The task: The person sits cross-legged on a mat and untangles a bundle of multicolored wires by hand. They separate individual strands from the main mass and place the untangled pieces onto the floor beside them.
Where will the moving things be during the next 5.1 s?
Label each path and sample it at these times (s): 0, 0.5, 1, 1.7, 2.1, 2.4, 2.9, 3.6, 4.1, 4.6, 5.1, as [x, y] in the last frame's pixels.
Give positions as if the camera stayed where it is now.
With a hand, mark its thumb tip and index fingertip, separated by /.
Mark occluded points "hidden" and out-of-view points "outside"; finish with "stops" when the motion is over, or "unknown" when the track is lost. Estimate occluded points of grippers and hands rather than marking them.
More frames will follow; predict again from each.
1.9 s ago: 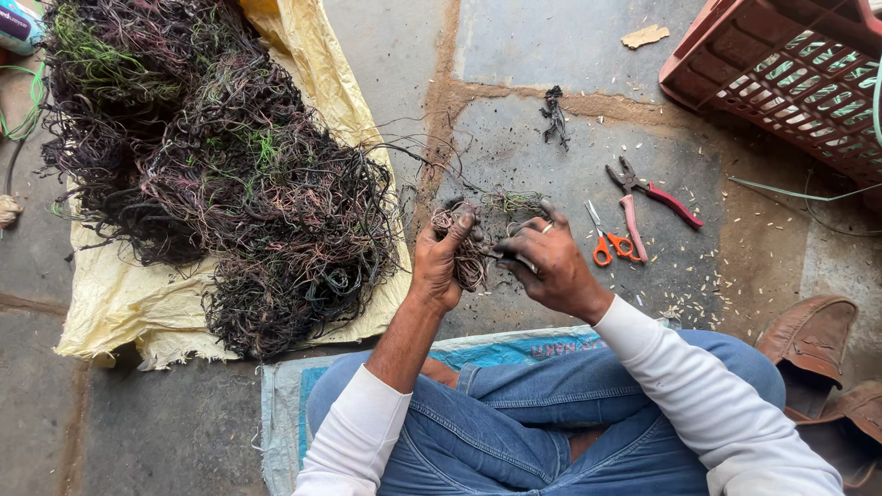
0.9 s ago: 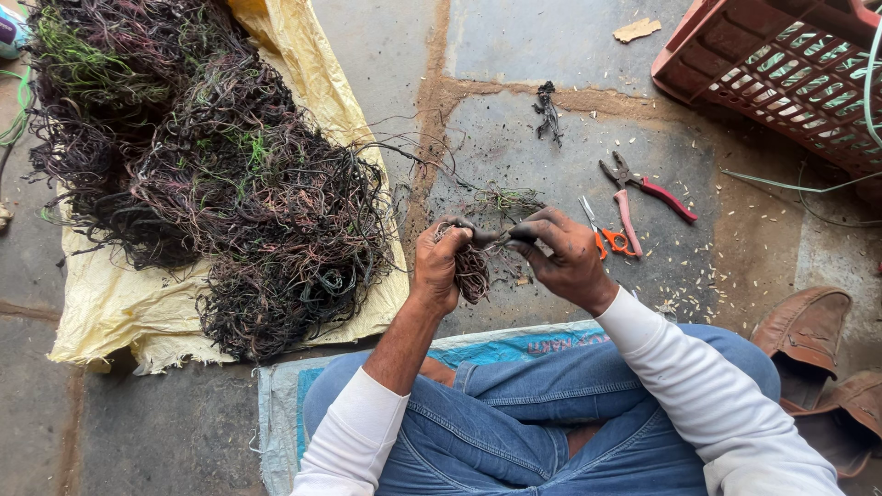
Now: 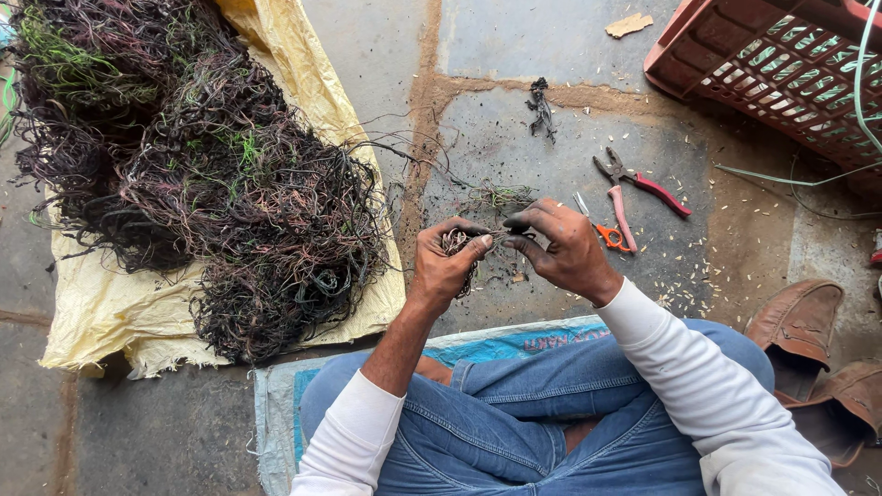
small bundle of tangled copper wires: [459, 255] [463, 256] [467, 255] [469, 256] [489, 288] [457, 263] [466, 252] [472, 252] [473, 251] [481, 251] [469, 246]
left hand: [490, 239]/[488, 238] [496, 239]/[494, 248] [500, 243]/[495, 248] [501, 247]/[492, 249] [520, 281]/[507, 284] [490, 249]/[487, 255] [493, 242]/[494, 220] [489, 244]/[494, 233] [490, 246]/[495, 233] [506, 262]/[499, 235] [501, 248]/[491, 239]
right hand: [507, 243]/[512, 223] [504, 244]/[510, 232] [514, 233]/[515, 229] [515, 230]/[510, 226] [587, 191]/[579, 190] [570, 223]/[550, 205] [525, 237]/[525, 221] [518, 248]/[510, 232] [517, 230]/[512, 225] [510, 238]/[511, 228] [521, 246]/[499, 235]

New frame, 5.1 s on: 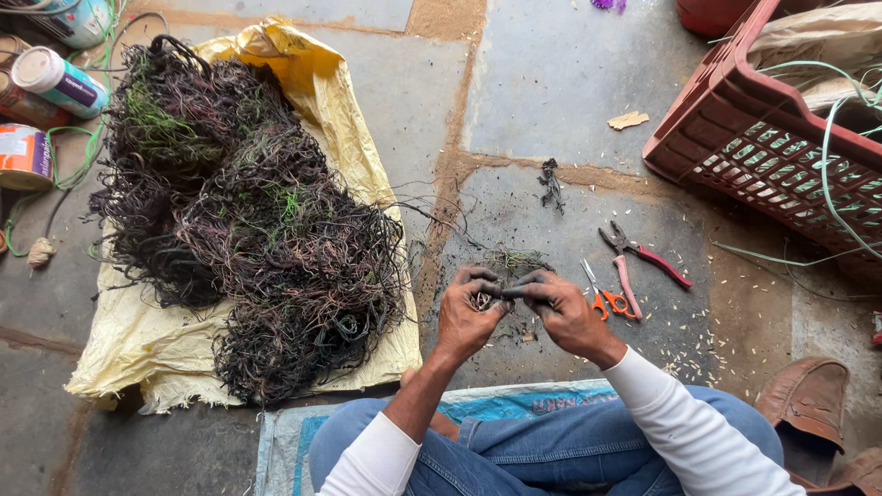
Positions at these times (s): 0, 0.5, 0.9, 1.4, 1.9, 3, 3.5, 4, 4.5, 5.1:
small bundle of tangled copper wires: [482, 300] [492, 307] [490, 312] [492, 315] [504, 328] [497, 321] [487, 307] [491, 325] [490, 322] [488, 336]
left hand: [512, 305]/[503, 295] [508, 311]/[500, 300] [515, 311]/[511, 301] [522, 309]/[518, 305] [522, 321]/[527, 312] [516, 318]/[520, 302] [505, 298]/[505, 274] [505, 297]/[510, 307] [515, 311]/[507, 304] [522, 337]/[515, 325]
right hand: [530, 303]/[510, 292] [518, 312]/[506, 300] [516, 312]/[508, 295] [523, 299]/[521, 294] [532, 290]/[527, 295] [527, 313]/[520, 290] [525, 306]/[522, 289] [523, 307]/[515, 293] [516, 307]/[521, 288] [521, 322]/[513, 308]

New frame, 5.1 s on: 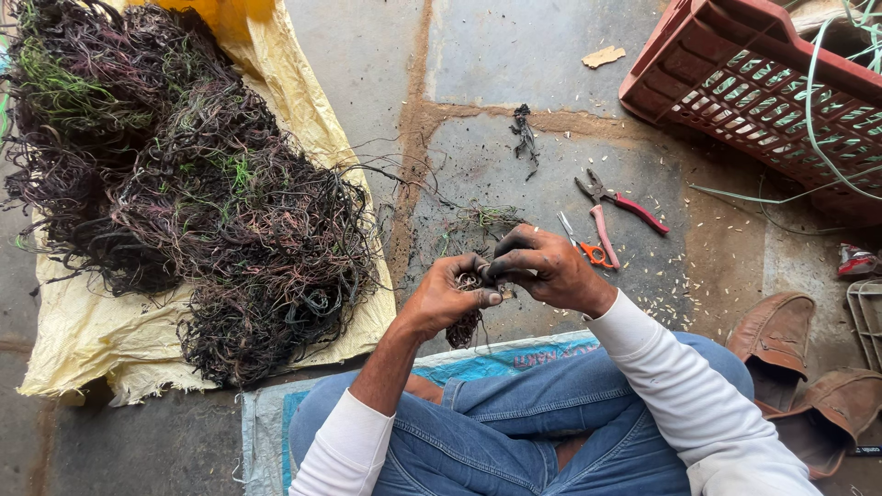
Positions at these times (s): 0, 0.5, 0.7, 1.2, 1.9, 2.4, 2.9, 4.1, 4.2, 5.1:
small bundle of tangled copper wires: [466, 300] [463, 295] [464, 295] [460, 278] [463, 282] [462, 280] [484, 313] [462, 276] [467, 282] [463, 275]
left hand: [500, 299]/[492, 287] [493, 301]/[490, 293] [496, 305]/[493, 297] [487, 281]/[482, 270] [499, 291]/[492, 281] [492, 284]/[485, 272] [507, 329]/[506, 315] [489, 266]/[487, 266] [494, 263]/[491, 267] [491, 263]/[490, 256]
right hand: [499, 283]/[489, 270] [508, 282]/[500, 277] [518, 240]/[509, 233] [492, 273]/[492, 255] [497, 274]/[497, 265] [493, 272]/[496, 261] [537, 210]/[533, 217] [499, 266]/[498, 261] [502, 261]/[503, 257] [499, 259]/[500, 248]

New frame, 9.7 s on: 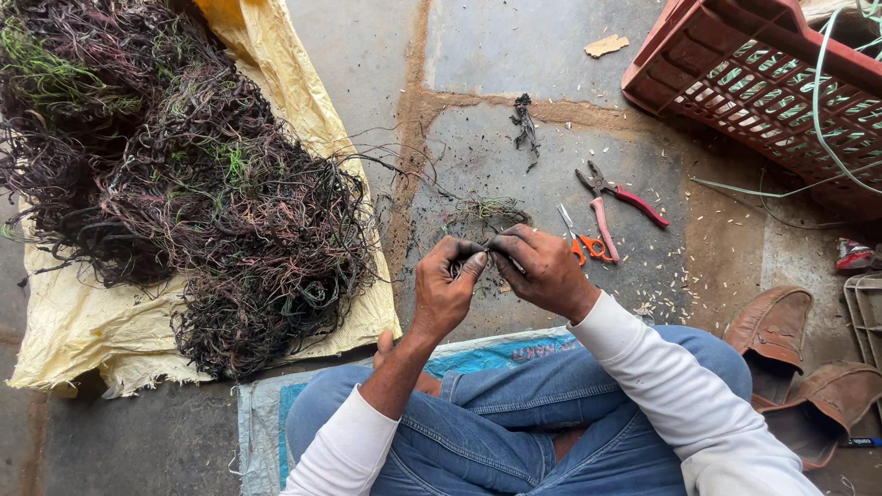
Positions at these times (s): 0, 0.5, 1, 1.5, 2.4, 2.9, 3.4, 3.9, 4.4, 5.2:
small bundle of tangled copper wires: [458, 267] [460, 271] [468, 278] [456, 272] [460, 275] [458, 274] [475, 289] [457, 271] [464, 281] [467, 283]
left hand: [481, 254]/[477, 254] [484, 264]/[482, 261] [489, 269]/[484, 265] [490, 269]/[488, 259] [486, 272]/[481, 268] [482, 270]/[479, 264] [501, 264]/[499, 264] [481, 259]/[483, 247] [483, 266]/[482, 246] [491, 268]/[494, 253]
right hand: [495, 258]/[494, 241] [495, 266]/[492, 250] [498, 260]/[498, 252] [516, 238]/[509, 215] [503, 273]/[503, 259] [500, 276]/[499, 262] [515, 251]/[513, 245] [492, 251]/[495, 239] [494, 256]/[491, 241] [503, 246]/[507, 243]

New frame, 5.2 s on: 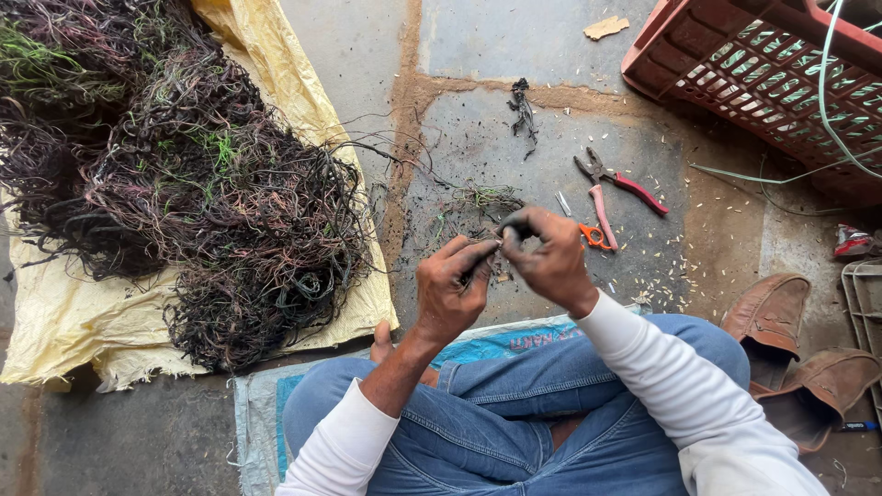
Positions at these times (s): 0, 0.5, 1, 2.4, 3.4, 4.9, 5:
right hand: [503, 234]/[506, 232] [501, 248]/[500, 227] [520, 242]/[504, 229] [500, 257]/[501, 243] [501, 265]/[500, 250] [493, 252]/[486, 242] [495, 252]/[487, 245]

